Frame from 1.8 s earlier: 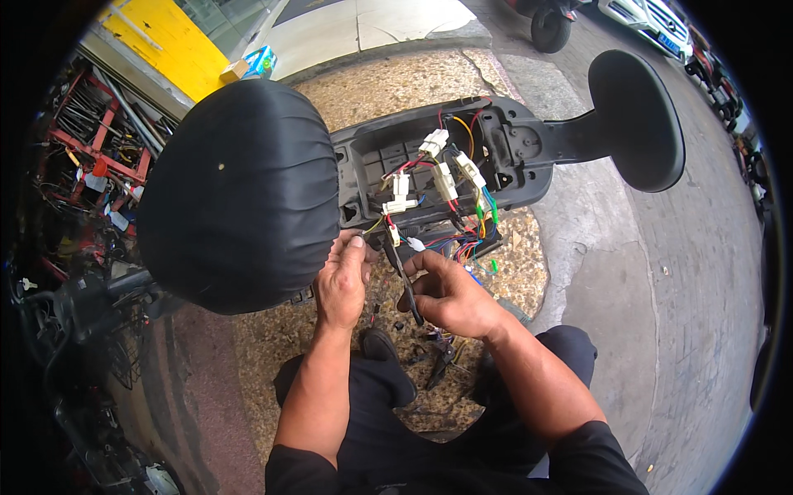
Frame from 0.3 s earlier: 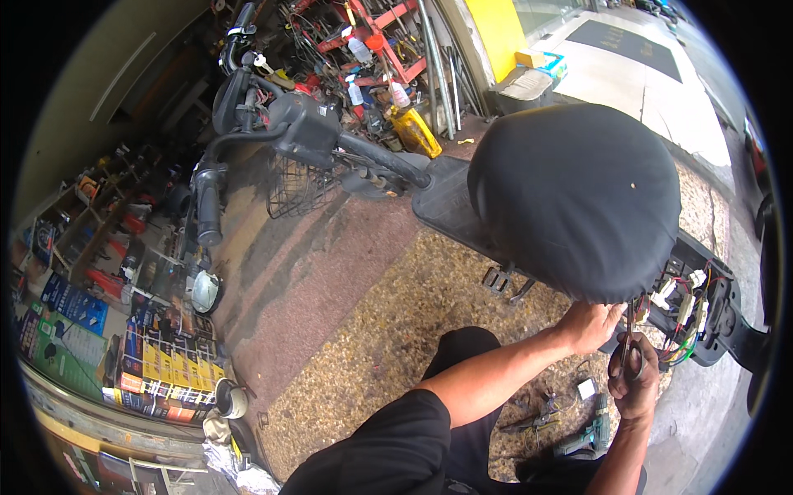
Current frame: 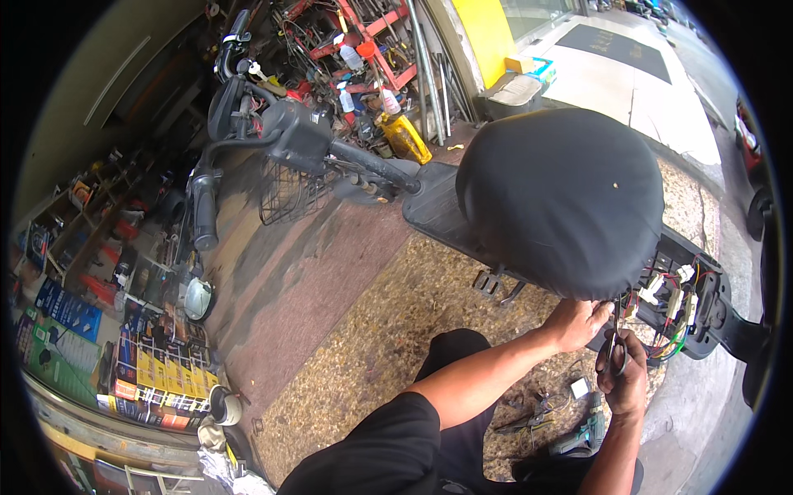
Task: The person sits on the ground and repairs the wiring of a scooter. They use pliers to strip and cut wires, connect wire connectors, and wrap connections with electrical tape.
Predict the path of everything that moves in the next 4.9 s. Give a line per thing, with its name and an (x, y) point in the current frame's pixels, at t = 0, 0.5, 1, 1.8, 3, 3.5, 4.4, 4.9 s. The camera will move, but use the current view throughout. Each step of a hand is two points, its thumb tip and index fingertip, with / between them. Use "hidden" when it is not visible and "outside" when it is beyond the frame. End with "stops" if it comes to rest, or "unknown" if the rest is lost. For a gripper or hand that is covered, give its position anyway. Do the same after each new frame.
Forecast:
black-handled scissors: (616, 334) (618, 355) (610, 339) (602, 338) (604, 336) (609, 338) stops
left hand: (609, 304)/(613, 297) (454, 259)/(455, 259) (592, 308)/(595, 289) (597, 297)/(599, 296) (593, 299)/(597, 295) (597, 301)/(601, 297) (599, 298)/(602, 296) (596, 294)/(599, 292)
right hand: (619, 346)/(613, 335) (616, 358)/(613, 339) (607, 349)/(603, 335) (595, 349)/(595, 334) (599, 347)/(600, 331) (605, 349)/(602, 339) stops

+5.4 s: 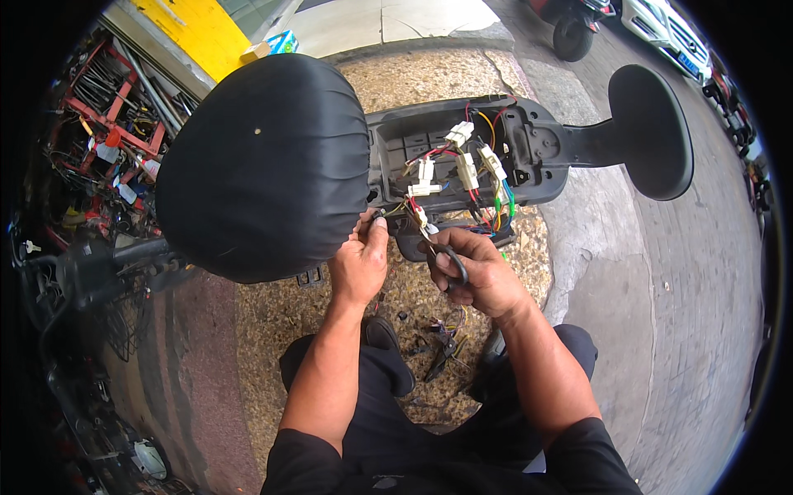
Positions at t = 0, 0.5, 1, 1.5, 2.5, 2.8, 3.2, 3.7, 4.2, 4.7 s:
black-handled scissors: (435, 249) (442, 241) (446, 240) (437, 243) (443, 225) (437, 238) (436, 229) (433, 222) (438, 221) (439, 219)
yellow-green harness wires with connector: (394, 210) (403, 208) (411, 199) (407, 205) (412, 205) (411, 201) (407, 205) (409, 198) (413, 196) (414, 193)
left hand: (379, 218)/(383, 219) (403, 227)/(396, 213) (407, 209)/(406, 195) (404, 206)/(408, 203) (415, 210)/(412, 212) (418, 208)/(415, 209) (413, 205)/(415, 204) (414, 203)/(416, 205) stops
right hand: (434, 256)/(424, 251) (454, 245)/(434, 242) (459, 235)/(439, 237) (451, 240)/(431, 244) (445, 235)/(439, 221) (451, 265)/(447, 234) (451, 258)/(446, 226) (448, 251)/(449, 224) (450, 248)/(455, 223) (450, 247)/(459, 226)

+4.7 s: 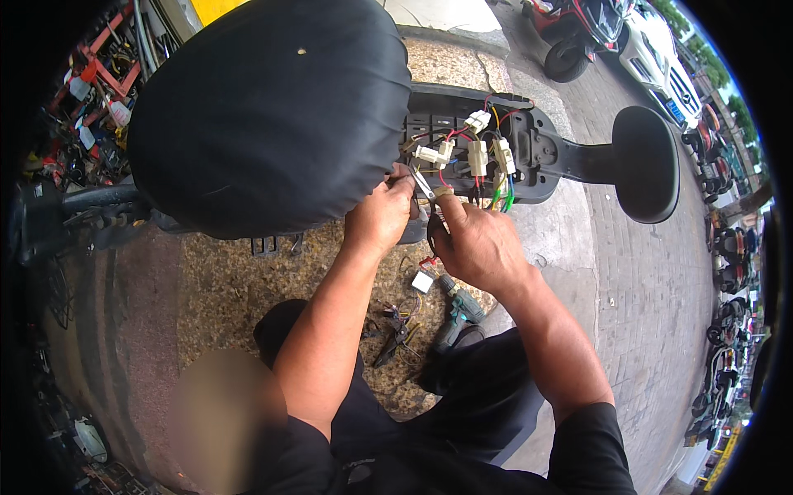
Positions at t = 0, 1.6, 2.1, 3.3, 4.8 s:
black-handled scissors: (431, 200) (441, 208) (458, 185) (523, 309) (477, 308)
left hand: (413, 179)/(412, 179) (415, 176)/(414, 175) (422, 174)/(413, 179) (410, 311)/(408, 314) (417, 297)/(416, 299)
right hand: (438, 230)/(450, 211) (450, 228)/(448, 205) (460, 220)/(468, 186) (543, 332)/(529, 310) (491, 322)/(481, 311)

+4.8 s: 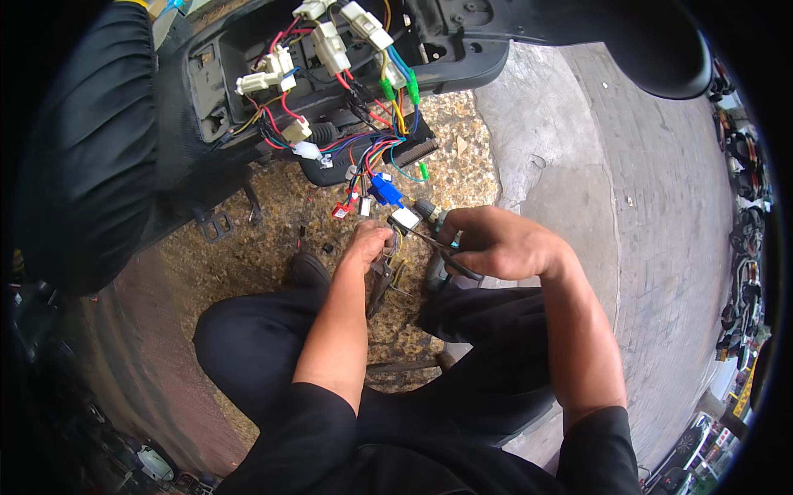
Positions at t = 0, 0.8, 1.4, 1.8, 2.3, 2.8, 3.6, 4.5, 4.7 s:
black-handled scissors: (439, 247) (388, 263) (391, 272) (362, 262) (354, 241) (355, 243) (361, 259) (364, 263) (362, 255)
small white square module: (404, 219) (380, 210) (367, 247) stops
thin black wire piece: (389, 235) (350, 244) (335, 229) (330, 229) (325, 222) (325, 222) (325, 227) stops
left hand: (391, 233)/(392, 235) (351, 242)/(348, 242) (338, 227)/(340, 230) (330, 230)/(334, 235) (323, 226)/(327, 236) (326, 228)/(327, 241) (324, 234)/(327, 248) (328, 239)/(334, 254) (330, 238)/(336, 255)
right hand: (459, 264)/(447, 249) (390, 256)/(394, 265) (390, 284)/(387, 271) (377, 297)/(380, 257) (370, 282)/(375, 240) (374, 281)/(373, 242) (375, 295)/(373, 255) (375, 298)/(370, 259) (381, 293)/(376, 253)

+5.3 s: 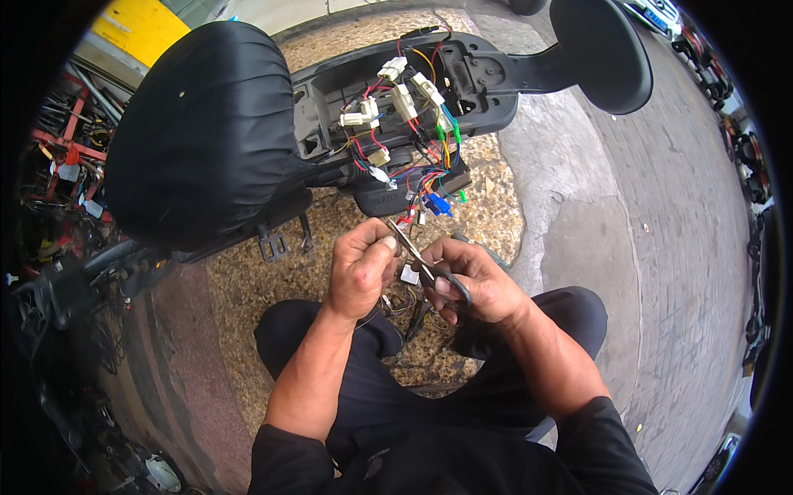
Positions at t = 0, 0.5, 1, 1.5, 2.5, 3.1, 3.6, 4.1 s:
thin black wire piece: (389, 234) (395, 238) (393, 240) (404, 236) (356, 165) (360, 151) (356, 146) (362, 152)
left hand: (389, 240)/(390, 254) (391, 244)/(394, 257) (390, 246)/(389, 260) (403, 241)/(391, 259) (355, 162)/(351, 156) (353, 151)/(353, 147) (353, 150)/(354, 149) (356, 158)/(358, 156)
right hand: (431, 284)/(417, 268) (427, 292)/(418, 262) (435, 286)/(418, 274) (424, 286)/(419, 264) (394, 226)/(395, 214) (367, 150)/(372, 144) (370, 152)/(369, 145) (371, 152)/(379, 151)

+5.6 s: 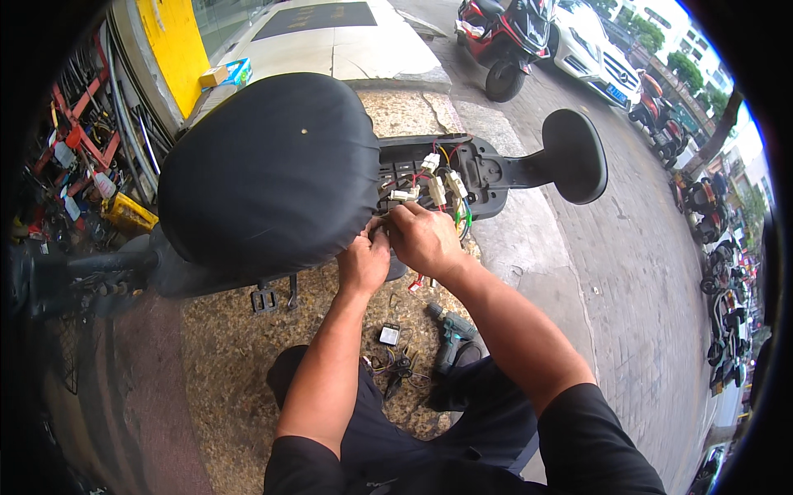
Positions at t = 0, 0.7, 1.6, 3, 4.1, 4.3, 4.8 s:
left hand: (381, 224)/(385, 225) (377, 228)/(381, 224) (373, 232)/(377, 227) (370, 227)/(370, 225) (368, 237)/(370, 232) (373, 235)/(372, 227) (372, 229)/(371, 222)
right hand: (392, 229)/(399, 225) (395, 230)/(390, 219) (395, 237)/(387, 225) (385, 226)/(384, 223) (382, 241)/(378, 231) (383, 241)/(376, 224) (389, 253)/(386, 230)

